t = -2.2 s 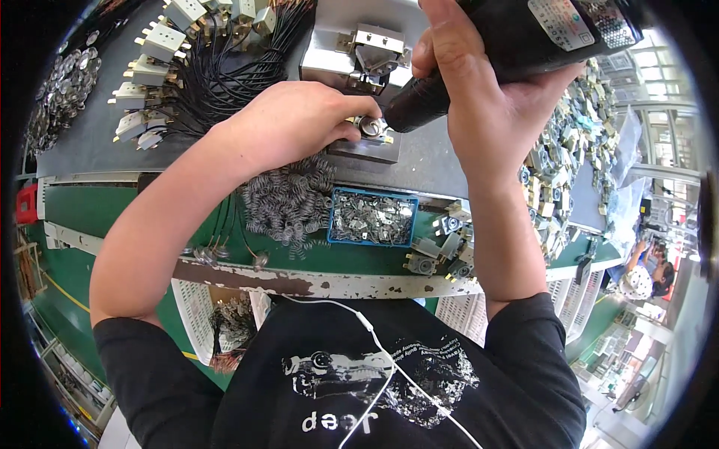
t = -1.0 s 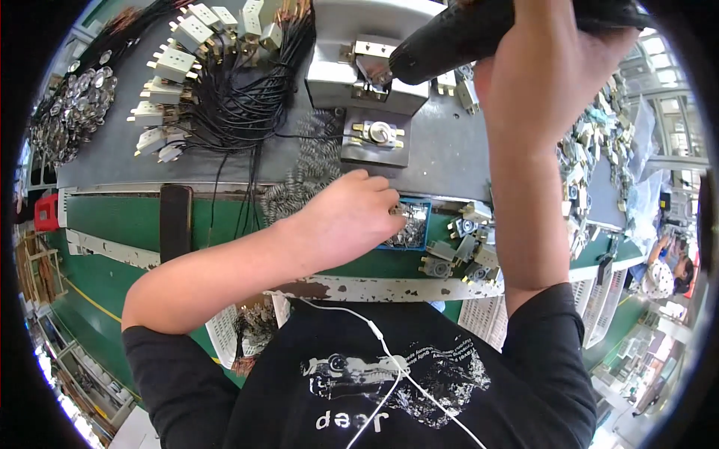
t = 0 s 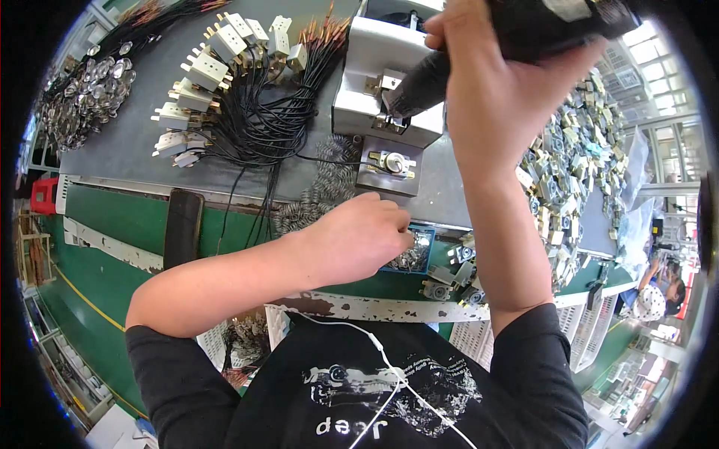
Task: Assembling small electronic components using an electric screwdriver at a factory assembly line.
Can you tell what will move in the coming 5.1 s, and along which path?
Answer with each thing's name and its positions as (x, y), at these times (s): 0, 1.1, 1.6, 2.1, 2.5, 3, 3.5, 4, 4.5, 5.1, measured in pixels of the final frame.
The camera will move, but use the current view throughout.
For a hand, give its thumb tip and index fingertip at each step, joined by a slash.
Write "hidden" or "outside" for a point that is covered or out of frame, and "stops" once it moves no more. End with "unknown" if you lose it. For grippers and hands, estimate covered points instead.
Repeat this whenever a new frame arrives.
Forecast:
black electric screwdriver: (506, 39) (506, 100) (467, 83) (430, 99) (435, 103) (565, 77) (501, 77) stops
grey and white thermostat housing: (391, 165) (393, 165) (395, 166) (393, 165) (396, 167) (397, 185) (191, 52) (197, 88) stops
grey and white thermostat housing: hidden hidden hidden hidden hidden hidden hidden (535, 169) (465, 199) (455, 181)
left hand: (385, 249)/(400, 243) (372, 174)/(368, 166) (366, 174)/(368, 168) (372, 172)/(360, 153) (376, 170)/(368, 152) (378, 195)/(398, 174) (178, 58)/(181, 37) (211, 131)/(211, 105) (262, 281)/(261, 271) (252, 283)/(250, 273)
right hand: outside (458, 28)/(515, 7) (409, 41)/(496, 2) (376, 39)/outside (383, 36)/outside (531, 44)/(543, 27) (574, 138)/(587, 120) (533, 181)/(537, 157) (453, 216)/(455, 172) (449, 197)/(455, 166)

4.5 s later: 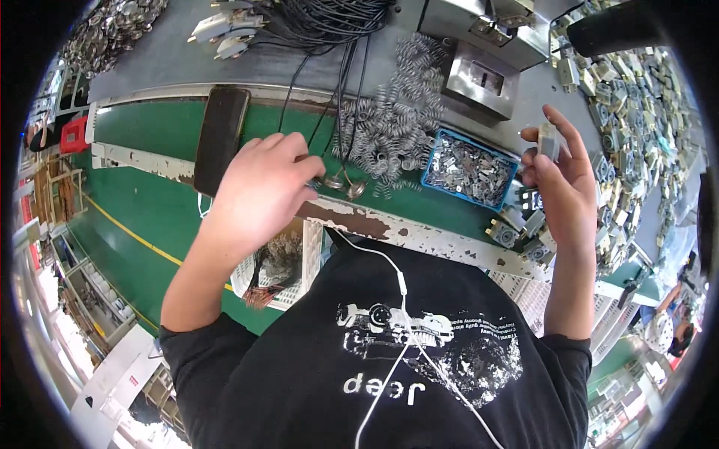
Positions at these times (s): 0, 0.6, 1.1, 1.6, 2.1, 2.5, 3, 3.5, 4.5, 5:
grey and white thermostat housing: (547, 143) (543, 119) (485, 82) stops
round metal capsule with black lead: (355, 189) (355, 189) (355, 189) (355, 189) (366, 192) (357, 213) (309, 201) (380, 181) (524, 150) (531, 152)
small metal part: hidden (300, 192) (311, 187) (318, 182) (330, 150) (329, 118) (318, 113) (369, 80) hidden hidden
left hand: (308, 193)/(309, 180) (295, 194)/(294, 182) (303, 197)/(296, 183) (311, 195)/(302, 178) (327, 170)/(317, 148) (326, 132)/(316, 112) (315, 125)/(309, 107) (355, 91)/(358, 74) (477, 77)/(476, 71) (483, 81)/(480, 71)
right hand: (538, 156)/(544, 110) (538, 133)/(552, 100) (481, 98)/(484, 67) (485, 112)/(475, 85) (367, 173)/(368, 148) (354, 155)/(355, 135) (336, 160)/(347, 145) (498, 122)/(482, 100) (506, 176)/(501, 155) (511, 172)/(513, 151)

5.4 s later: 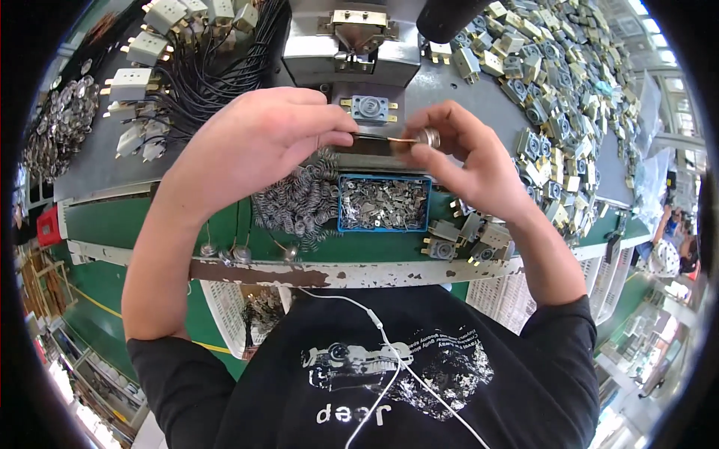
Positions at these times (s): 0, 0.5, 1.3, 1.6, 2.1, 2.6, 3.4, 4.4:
black electric screwdriver: (452, 16) (452, 16) (452, 16) (452, 16) (452, 16) (459, 10) outside (507, 2)
round metal capsule with black lead: (427, 139) (395, 133) (385, 140) (373, 150) (369, 100) (367, 111) stops
left hand: (327, 145)/(340, 132) (314, 131)/(325, 116) (331, 154)/(323, 145) (345, 163)/(327, 145) (347, 126)/(375, 85) (349, 119)/(371, 99) (354, 124)/(369, 102) (356, 123)/(371, 97)
right hand: (413, 156)/(405, 128) (403, 129)/(369, 110) (379, 159)/(366, 137) (378, 162)/(365, 124) (481, 91)/(473, 53) unknown

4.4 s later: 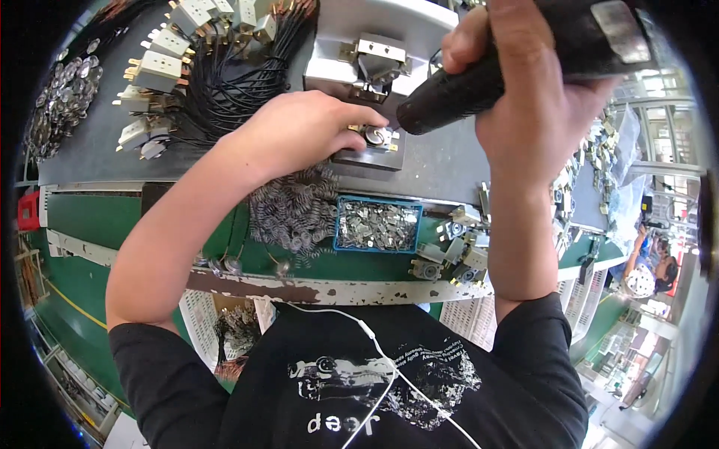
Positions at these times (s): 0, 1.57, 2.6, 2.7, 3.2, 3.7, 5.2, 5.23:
black electric screwdriver: (522, 62) (468, 86) (548, 39) (535, 28) (531, 18) (406, 22) (385, 38) (383, 40)
left hand: (361, 147)/(376, 124) (357, 143)/(373, 120) (378, 234)/(389, 224) (379, 234)/(389, 223) (382, 236)/(387, 223) (364, 169)/(360, 162) (347, 150)/(346, 142) (350, 150)/(347, 141)
right hand: outside (431, 46)/(446, 26) (611, 26)/(603, 15) outside outside unknown

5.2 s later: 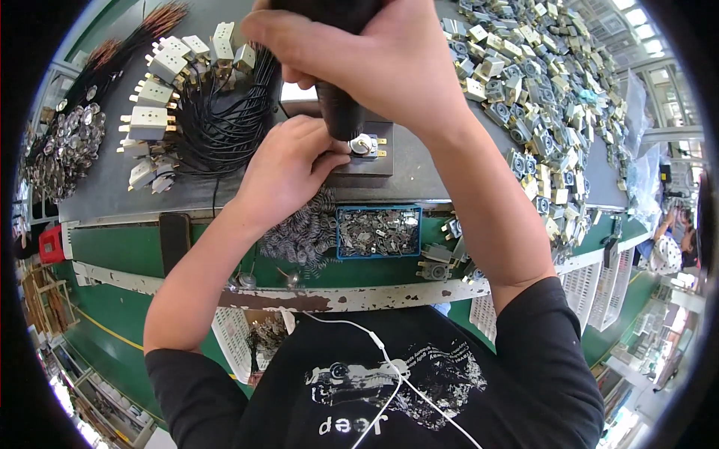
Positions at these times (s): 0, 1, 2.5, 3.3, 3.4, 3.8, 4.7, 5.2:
black electric screwdriver: (334, 51) (438, 55) (382, 52) stops
grey and white thermostat housing: (364, 147) (363, 146) (214, 49) stops
grey and white thermostat housing: hidden hidden (422, 191) (355, 143) (354, 141) (362, 143) stops
round metal capsule with black lead: (292, 281) (292, 281) (292, 281) (292, 281) (292, 281) (292, 281) (380, 220) (417, 192)
left hand: (340, 159)/(335, 151) (346, 156)/(340, 130) (290, 146)/(276, 141) (250, 128)/(254, 109) (235, 132)/(237, 115) (213, 156)/(217, 134) (264, 116)/(256, 106) (351, 148)/(347, 140)
right hand: (245, 32)/outside outside (418, 182)/(402, 166) (370, 159)/(359, 137) (370, 158)/(358, 139) (345, 259)/(309, 250) (374, 218)/(358, 217) (398, 213)/(388, 174)

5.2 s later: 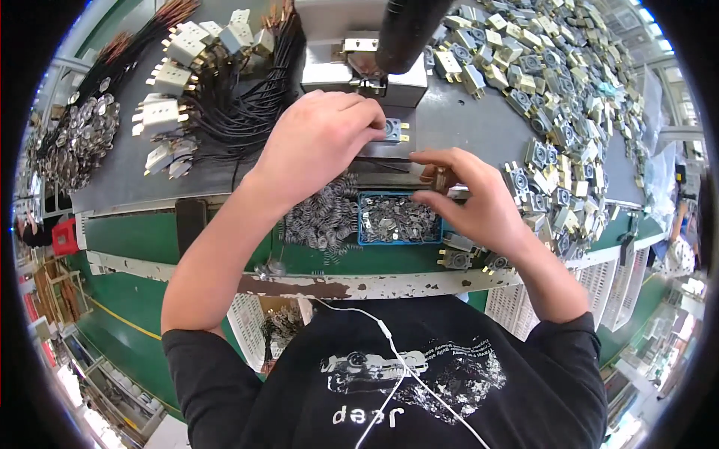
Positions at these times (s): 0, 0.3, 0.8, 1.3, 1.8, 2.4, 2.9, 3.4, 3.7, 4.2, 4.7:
black electric screwdriver: (410, 30) (410, 30) (410, 30) (410, 30) (410, 30) (410, 30) (410, 30) (410, 30) (410, 30) (518, 31) outside
round metal capsule with black lead: (440, 178) (435, 185) (434, 159) (408, 154) (401, 166) (400, 145) (385, 177) (378, 123) (384, 130) (384, 130) (390, 130)
left hand: (375, 134)/(371, 125) (378, 134)/(376, 124) (351, 171)/(370, 155) (338, 161)/(346, 146) (338, 179)/(346, 165) (341, 172)/(348, 160) (361, 187)/(342, 167) (366, 137)/(375, 111) (370, 142)/(380, 117) (374, 143)/(384, 117) (380, 142)/(382, 117)
right hand: (421, 200)/(411, 161) (424, 203)/(418, 166) (425, 176)/(415, 146) (417, 148)/(387, 137) (420, 158)/(397, 133) (401, 161)/(390, 123) (396, 185)/(366, 164) (536, 77)/(535, 8) outside outside unknown

